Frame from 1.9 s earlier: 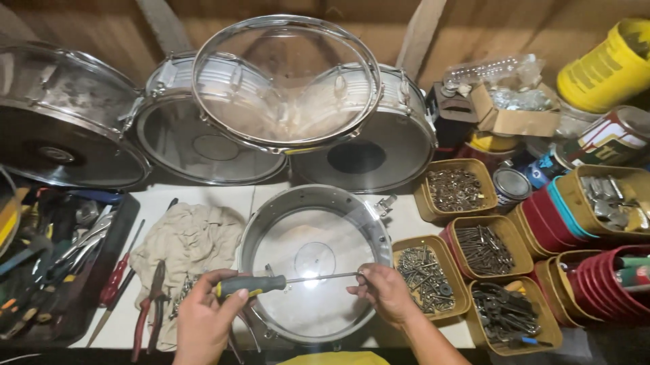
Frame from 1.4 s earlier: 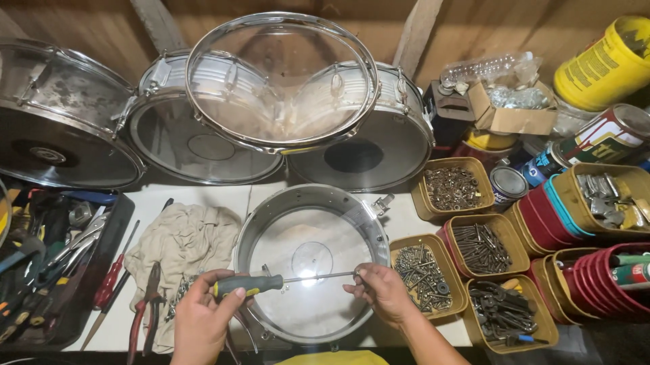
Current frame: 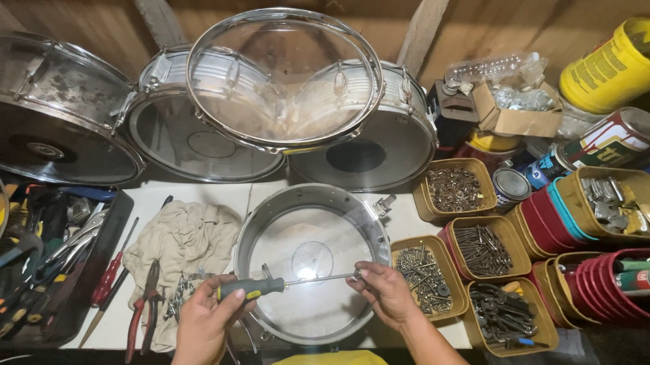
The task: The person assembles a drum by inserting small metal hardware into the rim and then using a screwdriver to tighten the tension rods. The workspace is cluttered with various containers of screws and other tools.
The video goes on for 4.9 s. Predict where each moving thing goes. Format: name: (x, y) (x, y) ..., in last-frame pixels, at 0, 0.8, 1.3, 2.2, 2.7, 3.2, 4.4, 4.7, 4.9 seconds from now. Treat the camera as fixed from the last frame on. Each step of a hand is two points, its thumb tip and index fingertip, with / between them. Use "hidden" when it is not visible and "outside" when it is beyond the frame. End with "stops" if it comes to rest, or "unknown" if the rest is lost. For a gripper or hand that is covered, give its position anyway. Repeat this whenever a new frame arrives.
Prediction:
left hand: (240, 292)/(233, 283) (239, 291)/(232, 293) (240, 302)/(237, 277) (245, 310)/(243, 286) (244, 302)/(237, 278) (236, 291)/(245, 291) (248, 315)/(247, 289) (241, 289)/(251, 286) (248, 309)/(238, 276)

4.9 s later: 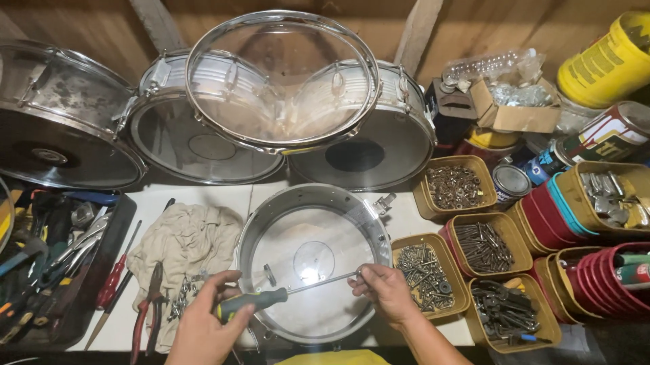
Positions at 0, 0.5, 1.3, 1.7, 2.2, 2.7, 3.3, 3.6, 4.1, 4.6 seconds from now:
left hand: (251, 309)/(241, 277) (245, 299)/(244, 281) (249, 319)/(239, 276) (234, 290)/(243, 287) (238, 295)/(245, 283) (253, 315)/(246, 276) (251, 307)/(239, 266) (243, 289)/(249, 272) (244, 292)/(253, 273) (248, 289)/(254, 272)
right hand: (362, 273)/(357, 272) (361, 274)/(356, 274) (362, 274)/(357, 273) (360, 275)/(355, 278) (359, 273)/(358, 286) (364, 269)/(368, 285) stops

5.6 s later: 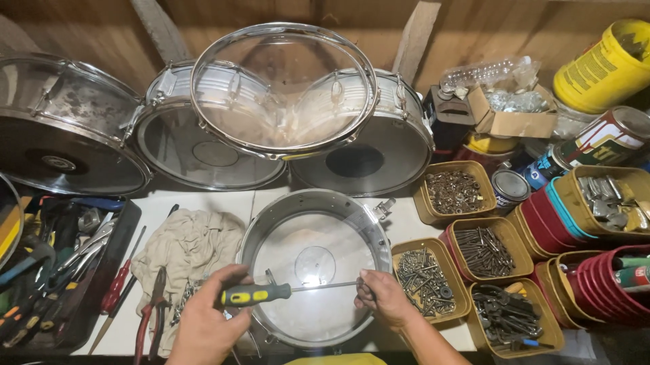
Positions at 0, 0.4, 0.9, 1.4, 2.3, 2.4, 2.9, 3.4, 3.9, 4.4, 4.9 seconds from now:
small metal screw fitting: (361, 283) (360, 282) (360, 281) (360, 282) (367, 283) (371, 286) (379, 293) stops
left hand: (249, 312)/(247, 270) (241, 282)/(250, 274) (251, 311)/(251, 275) (250, 287)/(254, 277) (229, 290)/(232, 280) (220, 281)/(235, 287) (224, 291)/(238, 287) (224, 287)/(233, 279) (225, 294)/(235, 284) (229, 292)/(232, 280) (224, 282)/(241, 284)
right hand: (361, 273)/(369, 292) (361, 271)/(370, 292) (360, 271)/(370, 291) (361, 271)/(366, 290) (370, 287)/(368, 277) (373, 291)/(372, 280) (385, 301)/(383, 289) (382, 302)/(379, 290) (379, 297)/(376, 286) stops

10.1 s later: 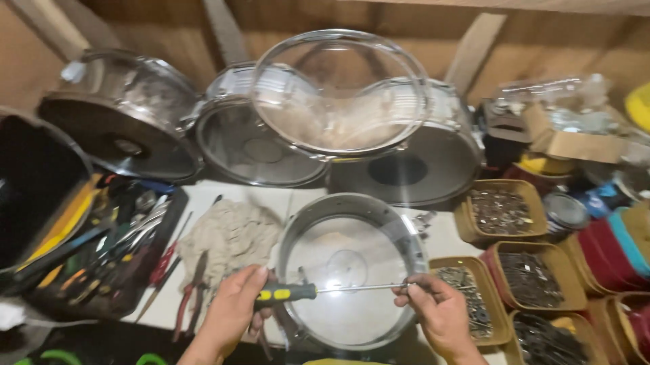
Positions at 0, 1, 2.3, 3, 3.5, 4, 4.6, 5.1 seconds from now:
green and yellow screwdriver: (324, 290) (289, 283) (321, 292) (320, 289) (322, 291) (321, 289) (331, 279) (226, 246)
small metal screw fitting: (406, 285) (371, 266) (410, 285) (410, 287) (412, 288) (411, 288) (406, 268) hidden
left hand: (264, 269)/(275, 285) (229, 278)/(236, 277) (261, 279)/(272, 293) (265, 300)/(269, 281) (263, 297)/(272, 283) (270, 285)/(272, 288) (290, 282)/(286, 278) (204, 275)/(205, 277)
right hand: (410, 288)/(406, 282) (376, 268)/(373, 260) (416, 288)/(412, 279) (416, 291)/(412, 281) (418, 292)/(416, 283) (417, 292)/(414, 281) (418, 270)/(408, 265) (380, 250)/(379, 248)

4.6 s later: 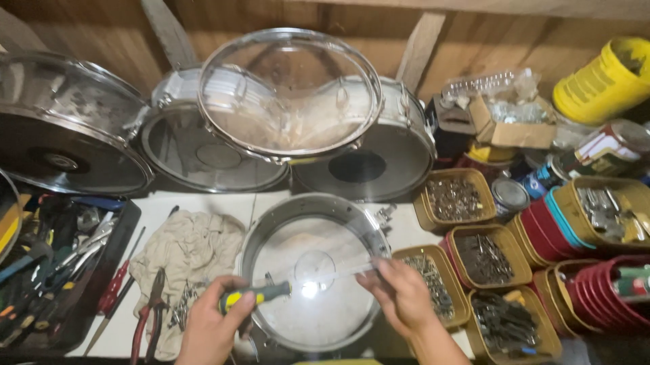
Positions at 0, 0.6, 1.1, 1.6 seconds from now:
green and yellow screwdriver: (295, 286) (181, 264) (148, 302) (118, 339)
left hand: (252, 295)/(247, 290) (157, 298)/(158, 300) unknown
right hand: (380, 266)/(372, 262) (344, 250)/(344, 248) (313, 230)/(313, 224) (309, 246)/(313, 235)

